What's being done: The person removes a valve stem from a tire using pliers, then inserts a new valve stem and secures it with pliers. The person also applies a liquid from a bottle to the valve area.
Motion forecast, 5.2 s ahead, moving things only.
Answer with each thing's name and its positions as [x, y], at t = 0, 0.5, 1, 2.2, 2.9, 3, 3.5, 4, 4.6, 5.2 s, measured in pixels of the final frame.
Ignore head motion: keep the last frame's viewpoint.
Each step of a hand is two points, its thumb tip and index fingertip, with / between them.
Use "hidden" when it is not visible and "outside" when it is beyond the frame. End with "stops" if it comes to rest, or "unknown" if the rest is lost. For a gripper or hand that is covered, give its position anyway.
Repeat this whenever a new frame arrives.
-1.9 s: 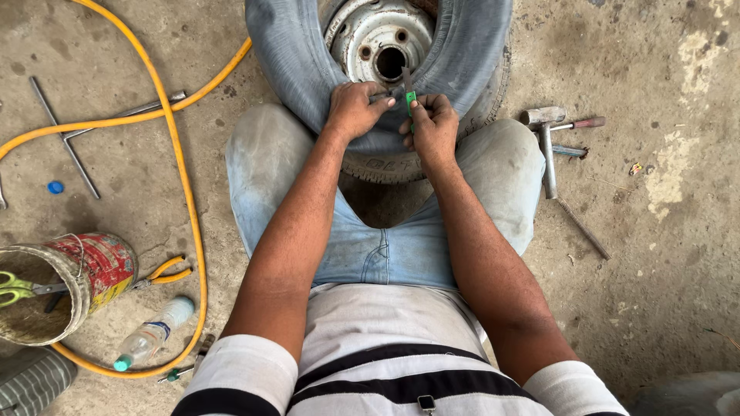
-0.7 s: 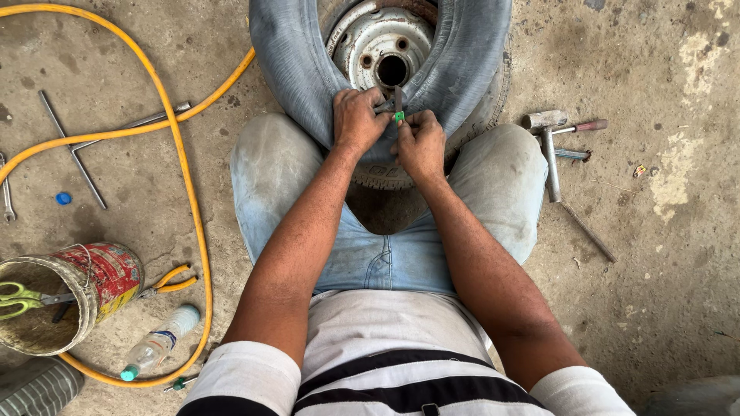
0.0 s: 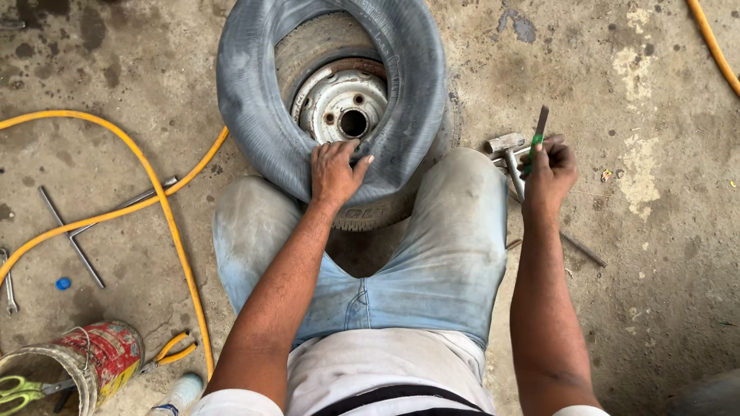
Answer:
small blade with green handle: [538, 136] [520, 221] stops
brass valve stem: hidden hidden hidden [373, 162] [363, 160] [360, 158] [360, 169] stops
left hand: [369, 159]/[354, 142] [364, 127]/[345, 93] [368, 142]/[355, 104] [373, 161]/[374, 153] [364, 166]/[364, 158] [364, 163]/[363, 156] [364, 170]/[361, 164] stops
right hand: [536, 146]/[537, 148] [497, 60]/[502, 58] outside [385, 161]/[381, 156] [374, 145]/[370, 170] [370, 147]/[365, 170] [368, 149]/[365, 169] [368, 156]/[368, 177] stops

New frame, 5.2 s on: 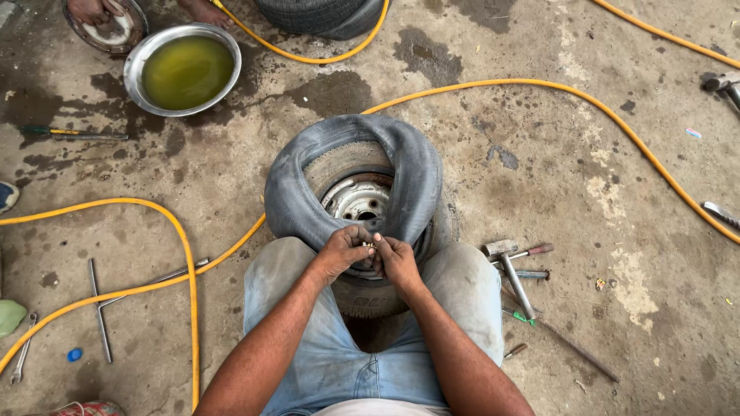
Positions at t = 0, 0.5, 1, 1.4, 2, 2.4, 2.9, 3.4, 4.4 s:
brass valve stem: [369, 245] [369, 243] [377, 245] [382, 242] [378, 239] [381, 234] [380, 240] [377, 235] [384, 255]
left hand: [373, 247]/[370, 241] [373, 248]/[371, 241] [375, 241]/[372, 243] [373, 232]/[373, 236] [373, 229]/[373, 235] [370, 224]/[369, 227] [378, 229]/[377, 231] [379, 232]/[376, 233] [379, 249]/[373, 248]
right hand: [377, 234]/[375, 254] [380, 233]/[380, 255] [380, 239]/[376, 251] [379, 242]/[376, 240] [381, 234]/[374, 237] [383, 233]/[383, 232] [385, 248]/[375, 250] [380, 236]/[378, 245] [396, 228]/[380, 256]

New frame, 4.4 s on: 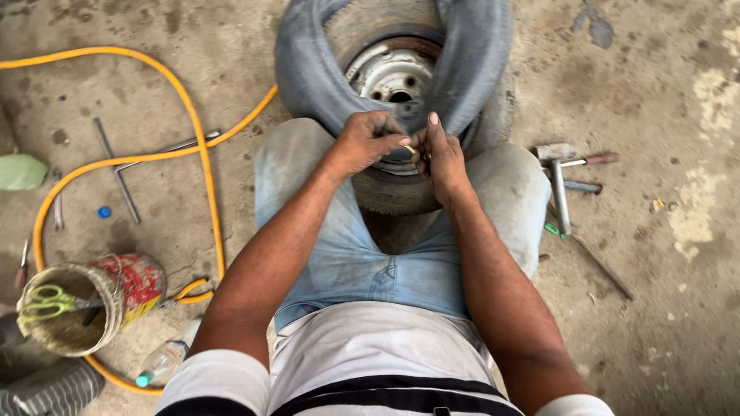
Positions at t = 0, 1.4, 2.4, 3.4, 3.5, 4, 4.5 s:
brass valve stem: [410, 149] hidden [418, 146] [412, 144] [408, 145] [422, 137] [428, 157]
left hand: [406, 141]/[398, 140] [424, 135]/[426, 152] [412, 131]/[417, 147] [409, 127]/[402, 152] [409, 128]/[405, 151] [421, 146]/[420, 127] [428, 168]/[414, 146]
right hand: [430, 115]/[406, 149] [414, 153]/[410, 151] [410, 150]/[407, 142] [415, 152]/[413, 143] [413, 145]/[411, 146] [439, 131]/[424, 142] [435, 130]/[424, 135]

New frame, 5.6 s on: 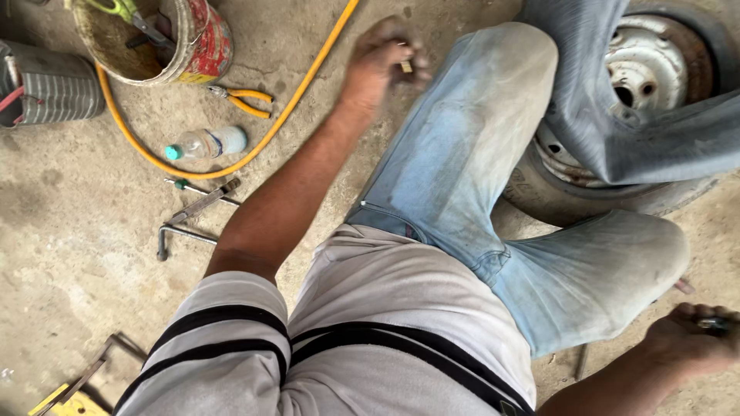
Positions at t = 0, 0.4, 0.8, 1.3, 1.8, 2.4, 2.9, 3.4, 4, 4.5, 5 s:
brass valve stem: [406, 65] hidden hidden hidden hidden hidden [600, 132] [629, 133] [617, 132] [631, 170] [650, 180]
yellow-handled pliers: [240, 98] [240, 98] [258, 106] [252, 94] [351, 133] [627, 242] [620, 203] [591, 178] [601, 182] [576, 207] [583, 212]
left hand: [405, 58]/[408, 57] [289, 107]/[290, 107] [281, 112]/[269, 114] [266, 94]/[267, 95] unknown
right hand: [738, 325]/[717, 312] [606, 292]/[592, 292] [598, 284]/[593, 292] [625, 299]/[624, 308] outside [631, 218]/[623, 204] [566, 196]/[572, 195] [538, 187]/[534, 180] [549, 179]/[550, 179] [581, 201]/[570, 204] [600, 211]/[581, 214]

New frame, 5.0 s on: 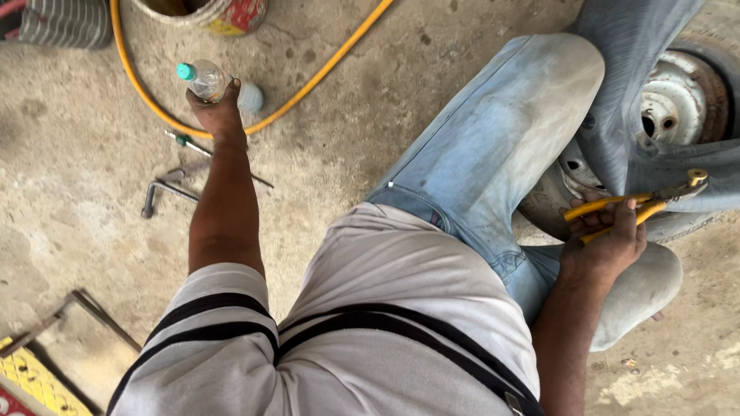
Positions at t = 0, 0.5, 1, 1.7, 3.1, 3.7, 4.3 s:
brass valve stem: [697, 178] outside outside outside [731, 166] outside outside
yellow-handled pliers: [638, 206] [730, 249] [719, 243] [716, 227] [696, 190] [721, 206] [714, 204]
clear plastic bottle with teal cap: [220, 87] [630, 12] [721, 54] outside outside outside [354, 68]
left hand: [248, 82]/[198, 79] [550, 41]/outside [682, 80]/[735, 73] [675, 80]/[729, 79] [735, 116]/outside outside [341, 73]/[315, 44]
right hand: [637, 205]/[616, 207] [721, 247]/[699, 241] [710, 237]/[693, 234] [711, 221]/[691, 217] [664, 189]/[652, 198] [693, 201]/[680, 200] [690, 196]/[675, 194]

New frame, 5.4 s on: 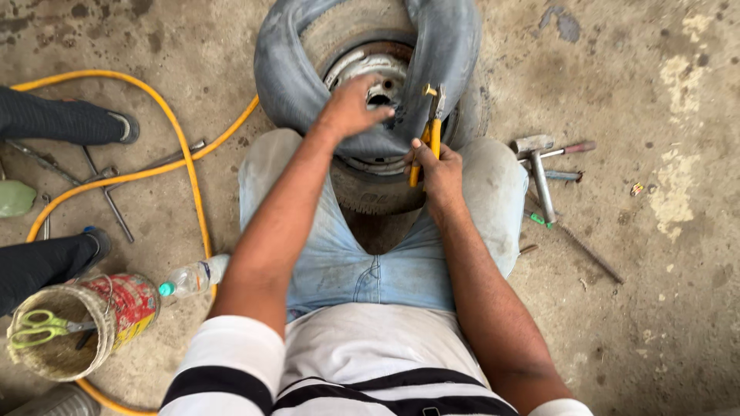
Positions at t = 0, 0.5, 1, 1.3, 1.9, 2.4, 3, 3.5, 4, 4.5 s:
grey rubber inner tube: [368, 64] [351, 62] [394, 45] [401, 59] [397, 75] stops
brass valve stem: [432, 91] [434, 96] [520, 84] [553, 75] [480, 74] [441, 76] [421, 91] [419, 94] [453, 80] [458, 84]
yellow-handled pliers: [431, 131] [430, 136] [495, 124] [517, 123] [464, 119] [441, 115] [431, 127] [425, 126] [452, 119] [454, 121]
left hand: [388, 116]/[374, 83] [384, 104]/[358, 79] [408, 129]/[397, 100] [405, 123]/[385, 114] [396, 133]/[396, 110] [399, 138]/[388, 121] [420, 92]/[423, 82] [416, 104]/[418, 90] [413, 108]/[416, 95] [411, 134]/[398, 119]
right hand: [415, 143]/[412, 153] [419, 141]/[413, 149] [472, 138]/[460, 140] [497, 129]/[483, 140] [445, 129]/[440, 131] [420, 137]/[419, 143] [411, 144]/[419, 151] [405, 149]/[415, 152] [428, 138]/[443, 128] [431, 142]/[440, 133]

